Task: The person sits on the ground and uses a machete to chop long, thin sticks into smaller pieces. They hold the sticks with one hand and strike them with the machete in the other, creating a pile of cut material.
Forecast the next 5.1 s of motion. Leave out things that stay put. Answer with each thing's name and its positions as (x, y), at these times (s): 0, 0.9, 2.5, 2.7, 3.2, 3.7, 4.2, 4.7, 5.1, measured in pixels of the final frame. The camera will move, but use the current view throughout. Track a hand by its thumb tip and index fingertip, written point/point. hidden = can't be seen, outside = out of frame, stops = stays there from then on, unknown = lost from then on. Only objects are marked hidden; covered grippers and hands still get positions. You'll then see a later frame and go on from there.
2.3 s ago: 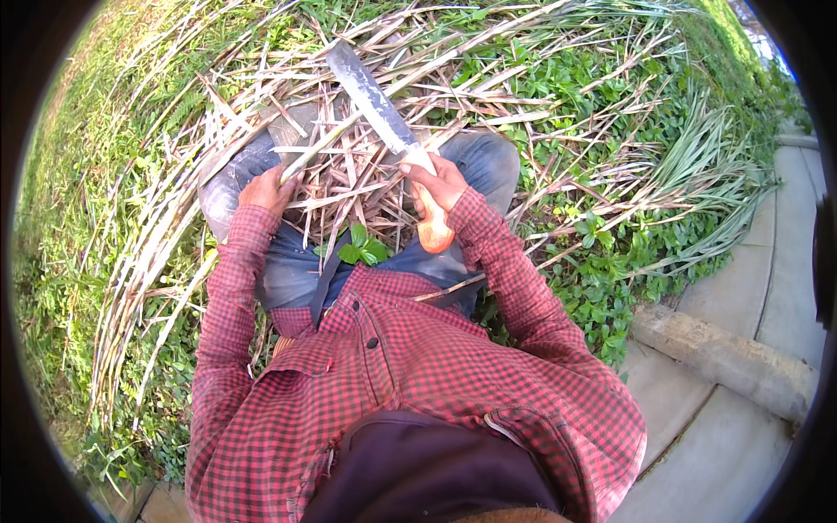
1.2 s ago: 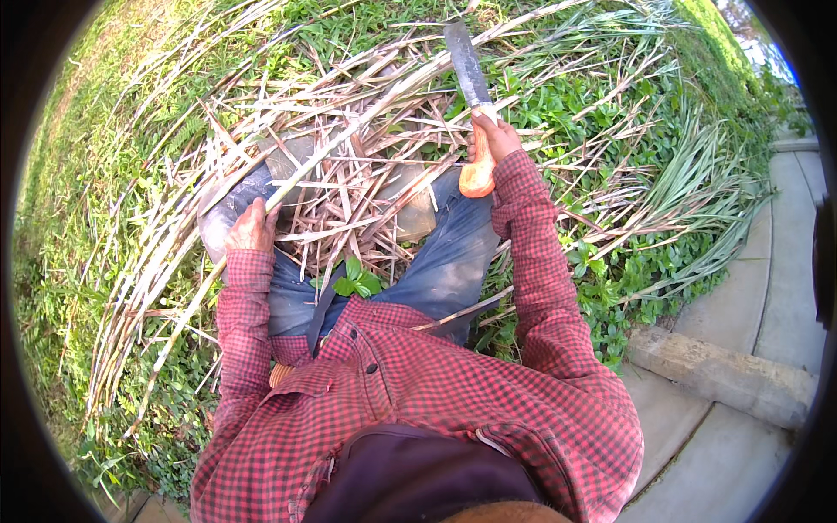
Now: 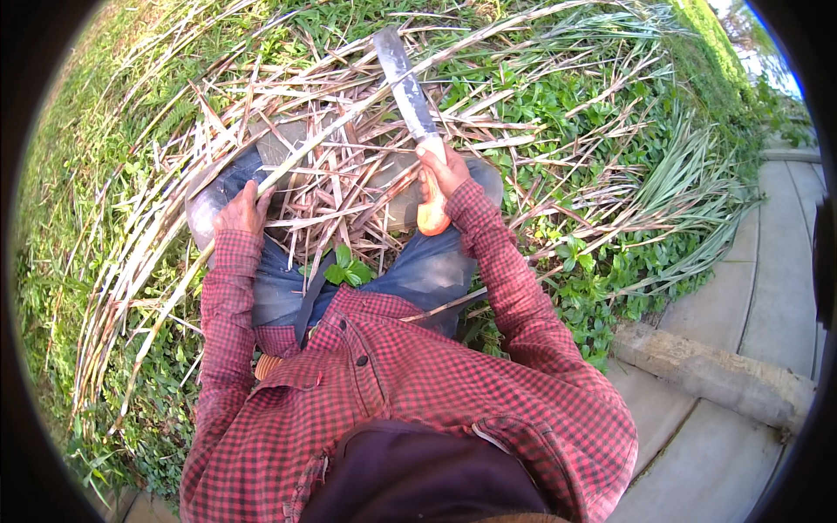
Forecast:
machete with orange handle: (420, 123) (424, 147) (380, 159) (460, 119) (454, 97) (364, 161) (367, 209) (542, 87) (423, 150)
long thin cane stalk: (330, 129) (325, 137) (311, 132) (303, 118) (316, 146) (315, 164) (352, 153) (377, 149) (368, 154)
left hand: (270, 192)/(252, 194) (270, 194)/(253, 194) (250, 198)/(237, 213) (237, 192)/(222, 193) (244, 201)/(225, 236) (262, 242)/(233, 250) (271, 250)/(244, 260) (258, 295)/(235, 301) (254, 294)/(231, 302)
right hand: (419, 151)/(420, 151) (429, 178)/(423, 181) (392, 184)/(392, 190) (456, 137)/(453, 148) (451, 119)/(446, 129) (379, 194)/(381, 197) (388, 241)/(388, 244) (536, 96)/(530, 107) (438, 173)/(439, 179)

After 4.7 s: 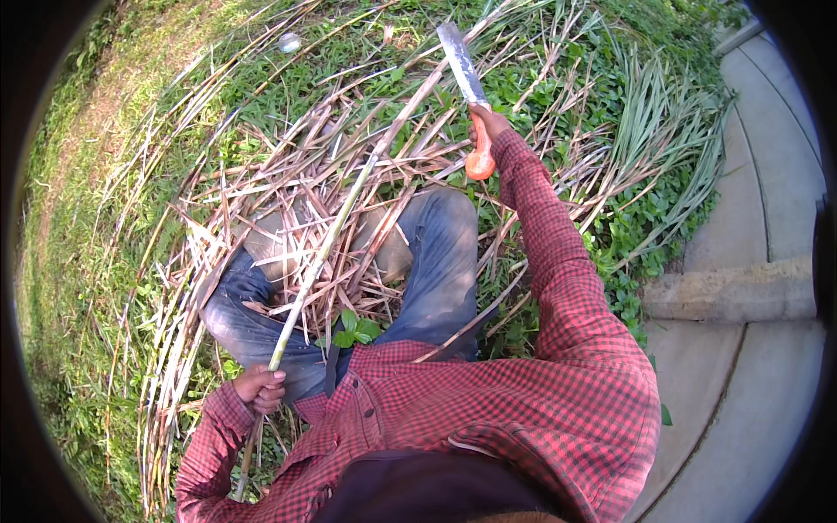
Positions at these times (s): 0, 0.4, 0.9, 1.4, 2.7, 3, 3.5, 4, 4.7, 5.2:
machete with orange handle: (473, 94) (381, 202) (457, 98) (442, 117) (437, 175) (442, 134) (361, 187) (390, 160) (352, 191) (392, 160)
long thin cane stalk: (343, 216) (338, 222) (332, 214) (311, 219) (276, 194) (271, 195) (295, 193) (269, 227) (270, 234) (269, 210)
left hand: (282, 375)/(264, 385) (278, 375)/(261, 387) (272, 369)/(266, 385) (257, 374)/(254, 391) (193, 330)/(175, 316) (197, 316)/(196, 322) (217, 333)/(204, 332) (217, 332)/(205, 334) (222, 335)/(210, 337) (196, 353)/(188, 360)
right hand: (470, 106)/(470, 118) (400, 218)/(406, 222) (451, 102)/(456, 116) (437, 126)/(440, 142) (440, 198)/(443, 207) (444, 145)/(446, 158) (371, 205)/(380, 210) (391, 175)/(397, 185) (356, 210)/(363, 215) (402, 181)/(404, 189)

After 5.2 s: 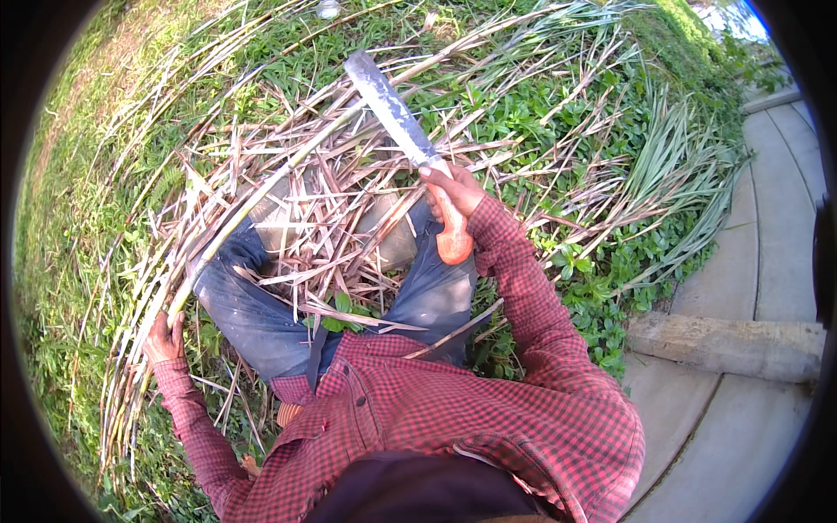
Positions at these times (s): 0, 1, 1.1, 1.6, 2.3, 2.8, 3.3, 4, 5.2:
machete with orange handle: (418, 149) (436, 133) (428, 134) (407, 136) (310, 218) (364, 167) (399, 121) (326, 192) (358, 138)
long thin cane stalk: (277, 177) (226, 213) (223, 214) (243, 193) (234, 207) (236, 204) (243, 200) (229, 219) (245, 191)
left hand: (178, 314)/(168, 320) (138, 366)/(128, 356) (144, 363)/(129, 355) (159, 310)/(148, 307) (160, 314)/(149, 312) (169, 322)/(158, 317) (176, 324)/(166, 318) (176, 323)/(165, 317) (177, 302)/(167, 299)
right hand: (424, 172)/(424, 181) (439, 147)/(443, 161) (429, 147)/(434, 161) (403, 150)/(406, 159) (325, 244)/(329, 243) (364, 186)/(370, 191) (391, 130)/(396, 143) (329, 213)/(334, 216) (399, 199)/(403, 165)

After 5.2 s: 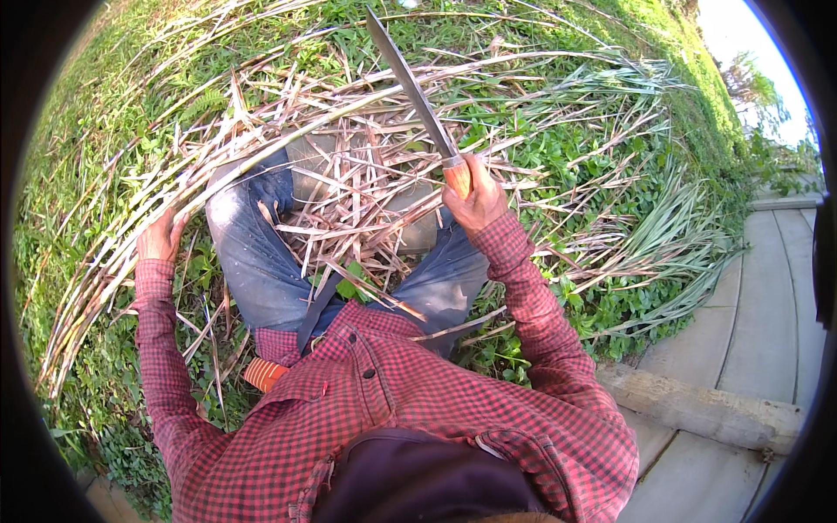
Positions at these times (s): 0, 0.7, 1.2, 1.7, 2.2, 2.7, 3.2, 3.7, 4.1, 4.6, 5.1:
machete with orange handle: (432, 123) (506, 102) (543, 95) (579, 141) (482, 132) (465, 161) (360, 174) (407, 198) (507, 202) (534, 156) (534, 147)
long thin cane stalk: (294, 133) (310, 70) (300, 56) (316, 98) (296, 126) (299, 143) (289, 135) (325, 124) (339, 145) (380, 126) (390, 128)
left hand: (185, 217)/(173, 211) (154, 153)/(143, 161) (112, 149)/(97, 174) (179, 183)/(171, 186) (170, 234)/(165, 222) (186, 224)/(176, 219) (185, 200)/(180, 217) (205, 220)/(195, 210) (222, 224)/(208, 194) (280, 183)/(269, 182) (281, 185)/(267, 185)

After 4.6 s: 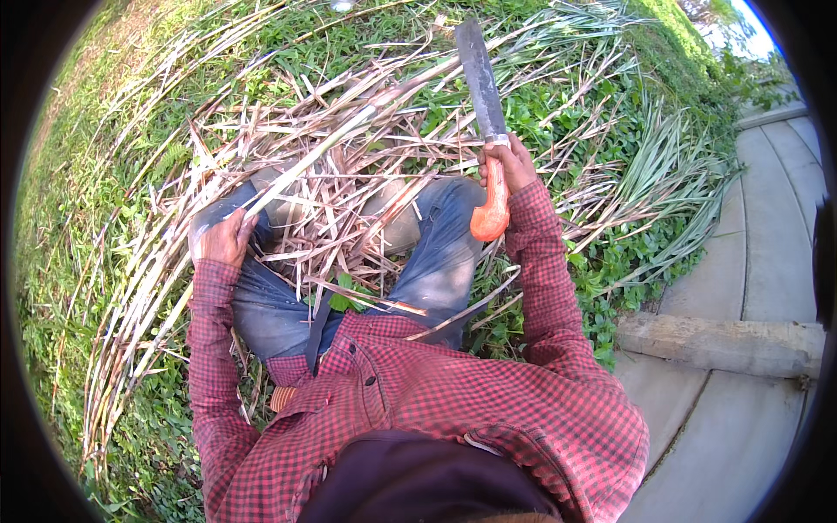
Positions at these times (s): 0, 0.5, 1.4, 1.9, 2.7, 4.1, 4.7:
machete with orange handle: (493, 126) (492, 116) (424, 138) (388, 180) (461, 145) (482, 131) (439, 181)
long thin cane stalk: (333, 137) (344, 136) (330, 149) (335, 155) (326, 143) (318, 169) (323, 191)
left hand: (252, 218)/(243, 220) (254, 220)/(242, 223) (252, 223)/(242, 223) (260, 215)/(249, 207) (238, 221)/(223, 219) (242, 229)/(230, 232) (255, 253)/(243, 242)
right hand: (487, 147)/(489, 140) (484, 129)/(486, 130) (418, 155)/(420, 153) (396, 196)/(395, 186) (455, 162)/(456, 155) (472, 135)/(473, 139) (439, 190)/(437, 193)

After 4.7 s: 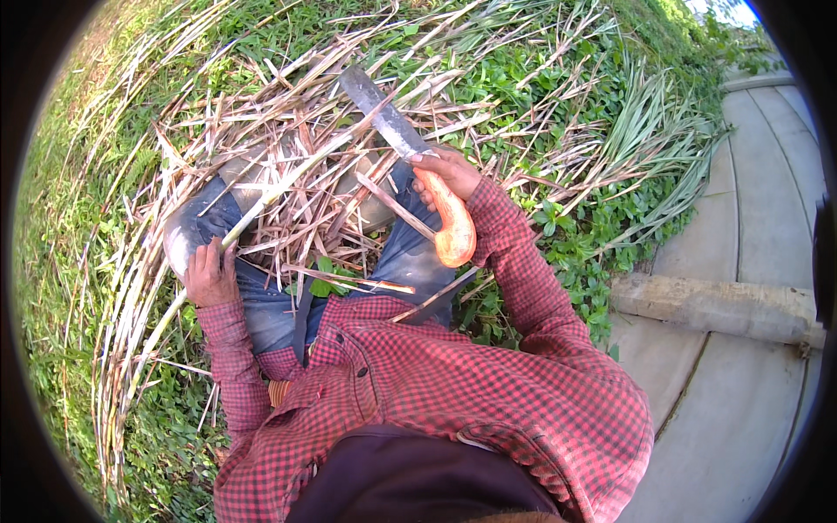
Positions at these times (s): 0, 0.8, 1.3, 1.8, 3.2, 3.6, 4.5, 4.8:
machete with orange handle: (413, 150) (412, 146) (412, 141) (339, 174) outside (498, 104) (482, 28) outside
long thin cane stalk: (294, 174) (288, 172) (281, 171) (285, 155) (314, 116) (325, 143) (320, 126) (294, 125)
left hand: (231, 247)/(218, 238) (244, 223)/(231, 221) (258, 199)/(241, 201) (254, 194)/(250, 195) (247, 182)/(236, 209) (259, 205)/(245, 235) (261, 183)/(250, 193) (240, 184)/(226, 197)
right hand: (415, 159)/(413, 163) (407, 154)/(408, 160) (405, 162)/(407, 159) (348, 214)/(345, 198) (499, 3)/outside (525, 142)/(532, 131) outside (514, 62)/(522, 51)

